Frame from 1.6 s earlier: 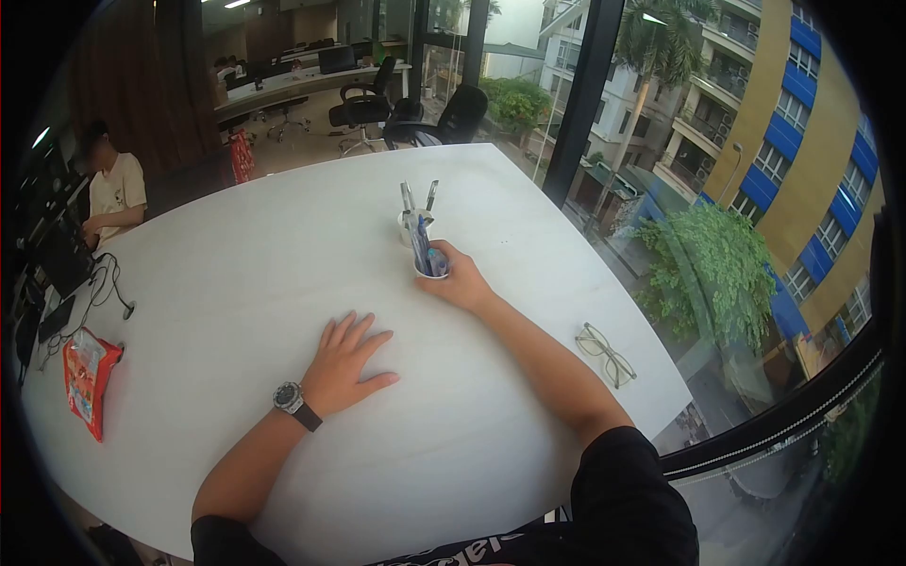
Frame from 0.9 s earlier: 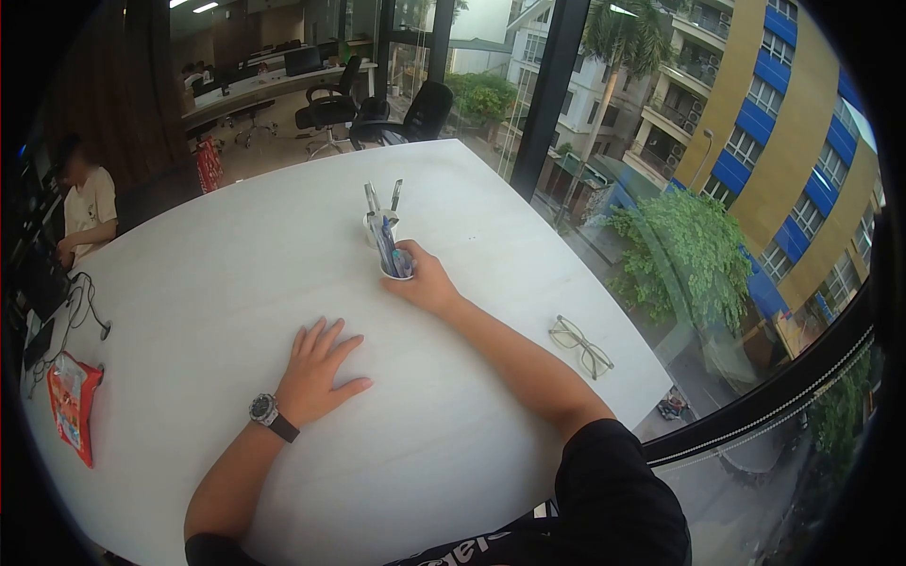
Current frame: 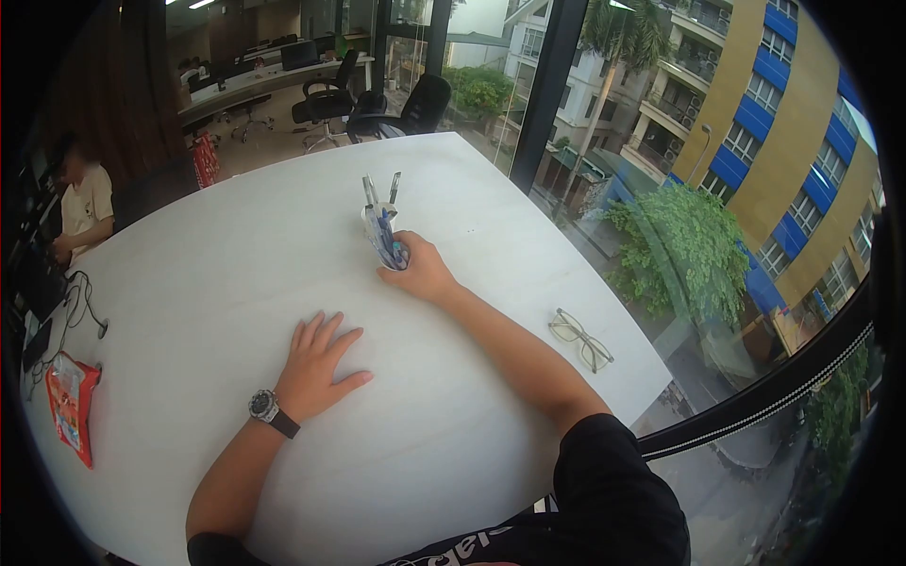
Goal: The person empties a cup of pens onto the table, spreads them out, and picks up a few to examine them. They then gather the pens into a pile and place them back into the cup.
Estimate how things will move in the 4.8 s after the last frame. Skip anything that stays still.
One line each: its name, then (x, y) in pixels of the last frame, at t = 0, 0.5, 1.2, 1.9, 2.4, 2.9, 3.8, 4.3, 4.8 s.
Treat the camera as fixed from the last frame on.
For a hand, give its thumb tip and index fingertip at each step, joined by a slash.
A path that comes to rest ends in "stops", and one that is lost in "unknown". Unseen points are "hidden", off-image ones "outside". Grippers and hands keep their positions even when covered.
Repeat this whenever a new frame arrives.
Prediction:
bunch of black pens: (378, 197) (378, 197) (378, 197) (378, 197) (378, 197) (378, 197) (374, 195) (376, 195) (499, 121)
right hand: (381, 272)/(393, 241) (381, 271)/(394, 243) (383, 273)/(394, 243) (383, 276)/(393, 245) (421, 238)/(410, 211) (366, 221)/(379, 205) (366, 220)/(370, 205) (366, 209)/(365, 205) (485, 88)/(478, 97)

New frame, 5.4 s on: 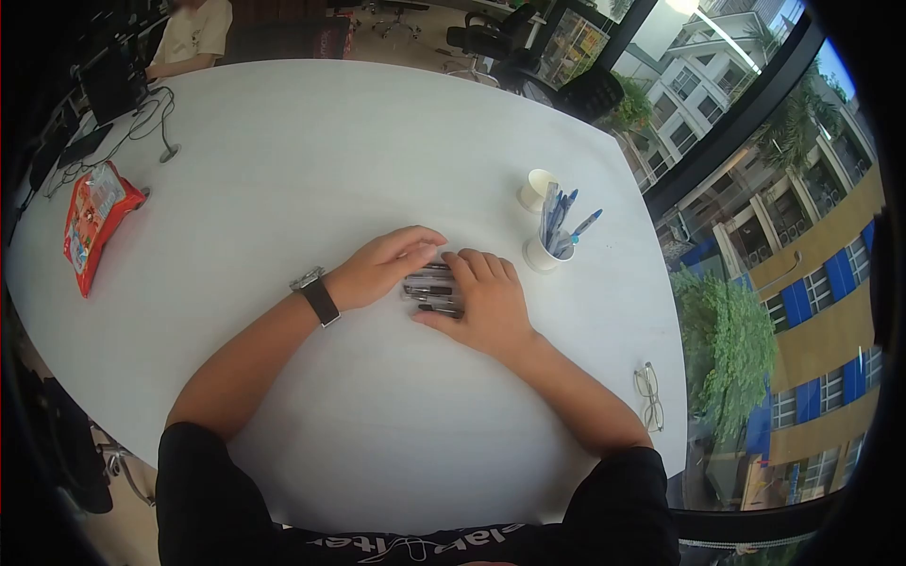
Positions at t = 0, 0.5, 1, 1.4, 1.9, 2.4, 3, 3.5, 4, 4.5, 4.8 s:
bunch of blue pens: (558, 224) (558, 224) (558, 224) (558, 224) (558, 224) (558, 224) (559, 221) (590, 217) (439, 255) (433, 288) (448, 295)
bunch of black pens: (436, 289) (439, 294) (442, 291) (445, 290) (444, 292) (444, 291) (445, 292) (436, 289) (426, 287) (415, 297) (438, 314)
left hand: (426, 240)/(441, 242) (424, 230)/(441, 221) (416, 316)/(426, 271) (418, 312)/(428, 271) stops
right hand: (419, 319)/(452, 259) (466, 268)/(470, 245) (463, 316)/(466, 277) (463, 312)/(467, 279) (571, 237)/(600, 203) (565, 254)/(587, 220) (534, 240)/(538, 222) (580, 206)/(574, 199) (450, 278)/(449, 247) (420, 318)/(430, 255) (483, 320)/(505, 253)

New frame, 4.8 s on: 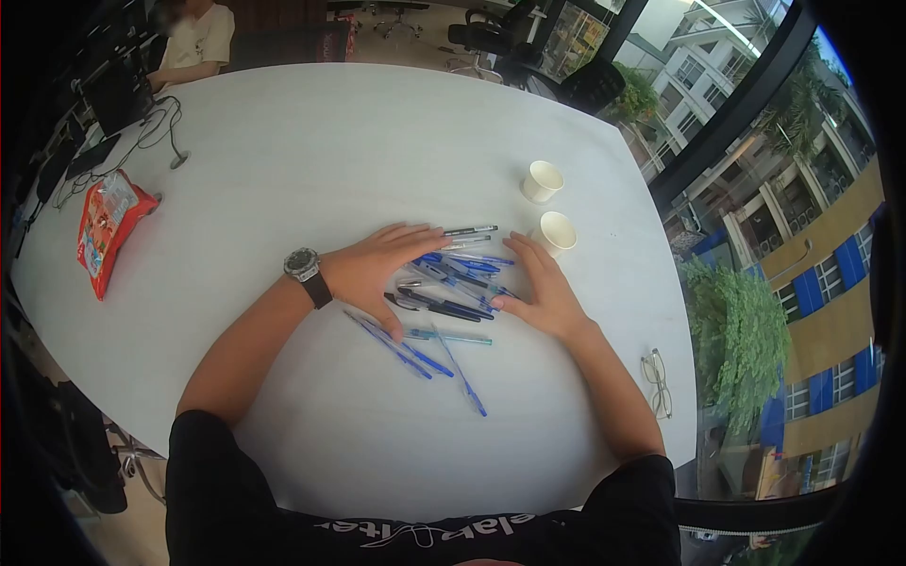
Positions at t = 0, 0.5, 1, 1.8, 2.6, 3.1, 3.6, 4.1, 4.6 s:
bunch of blue pens: (450, 283) (451, 286) (440, 323) (443, 325) (434, 319) (442, 329) (450, 297) (454, 300) (454, 323)
bunch of black pens: (442, 301) (437, 301) (449, 309) (444, 316) (434, 313) (442, 332) (447, 299) (452, 322) (439, 350)
left hand: (397, 344)/(446, 239) (376, 365)/(417, 254) (405, 366)/(437, 260) (364, 271)/(379, 245) (410, 363)/(455, 256) (432, 353)/(442, 312) (427, 326)/(425, 308) (452, 324)/(445, 303) (423, 356)/(442, 277)
right hand: (485, 306)/(505, 241) (482, 262)/(492, 224) (453, 377)/(464, 279) (540, 318)/(549, 282) (415, 389)/(461, 285) (463, 349)/(460, 313) (470, 328)/(466, 311) (466, 313)/(466, 296) (471, 331)/(468, 283)

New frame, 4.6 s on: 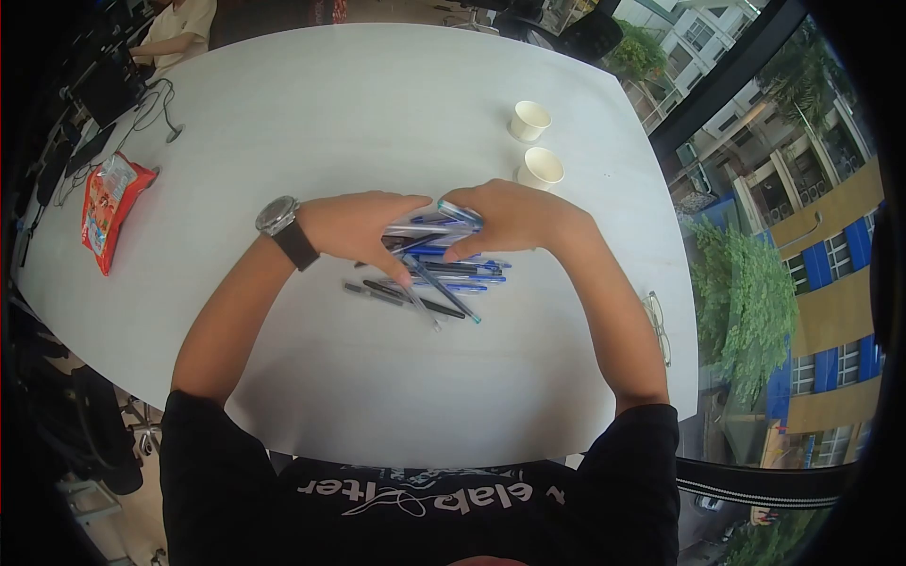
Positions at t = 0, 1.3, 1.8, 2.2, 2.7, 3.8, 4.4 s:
bunch of blue pens: (436, 255) (429, 255) (437, 252) (444, 253) (442, 265) (444, 270) (443, 276)
bunch of black pens: (422, 283) (421, 281) (433, 267) (443, 266) (439, 275) stops
left hand: (404, 287)/(425, 211) (377, 333)/(394, 212) (401, 316)/(421, 203) (430, 318)/(435, 204) (409, 325)/(432, 224) (422, 315)/(433, 237) (418, 294)/(436, 250)
right hand: (450, 260)/(450, 216) (496, 285)/(507, 252) (498, 238)/(506, 208) (463, 266)/(475, 210) (466, 319)/(461, 222) (464, 312)/(458, 225) (472, 297)/(457, 248)

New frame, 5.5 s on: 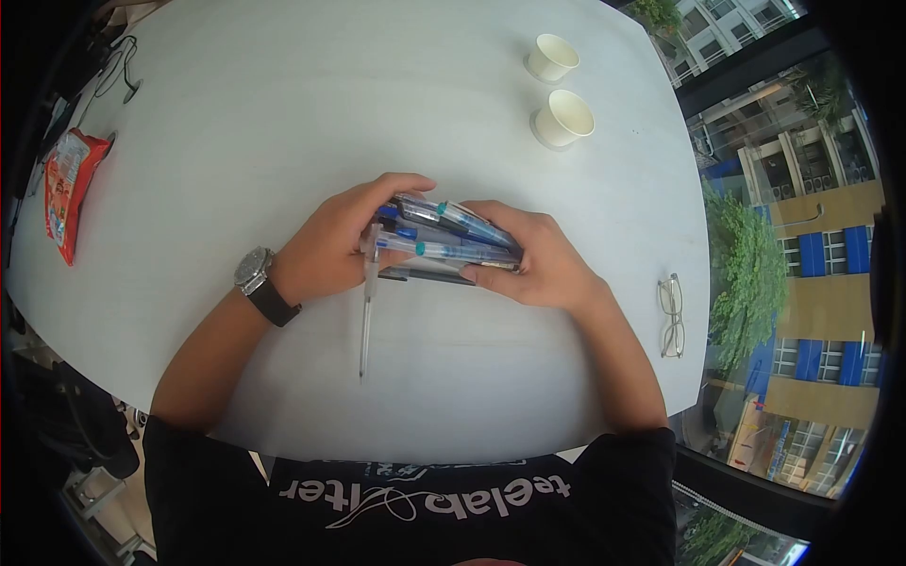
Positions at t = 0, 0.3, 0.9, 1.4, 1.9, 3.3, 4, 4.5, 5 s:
bunch of blue pens: (446, 235) (450, 226) (437, 231) (439, 243) (439, 259) (432, 226) (441, 246) (444, 247) (438, 278)
bunch of black pens: (443, 248) (446, 252) (437, 255) (439, 256) (439, 259) (433, 253) (437, 272) (441, 269) (438, 286)
left hand: (405, 257)/(431, 187) (373, 229)/(419, 178) (404, 326)/(434, 195) (417, 312)/(447, 178) (412, 282)/(442, 220) (382, 301)/(392, 160) (397, 358)/(407, 205) (415, 345)/(420, 193) (416, 318)/(434, 236)
right hand: (471, 278)/(457, 218) (472, 247)/(474, 197) (445, 295)/(457, 194) (448, 324)/(463, 189) (466, 289)/(457, 221) (506, 297)/(545, 208) (536, 218)/(539, 181) (476, 260)/(499, 161) (461, 320)/(452, 227)

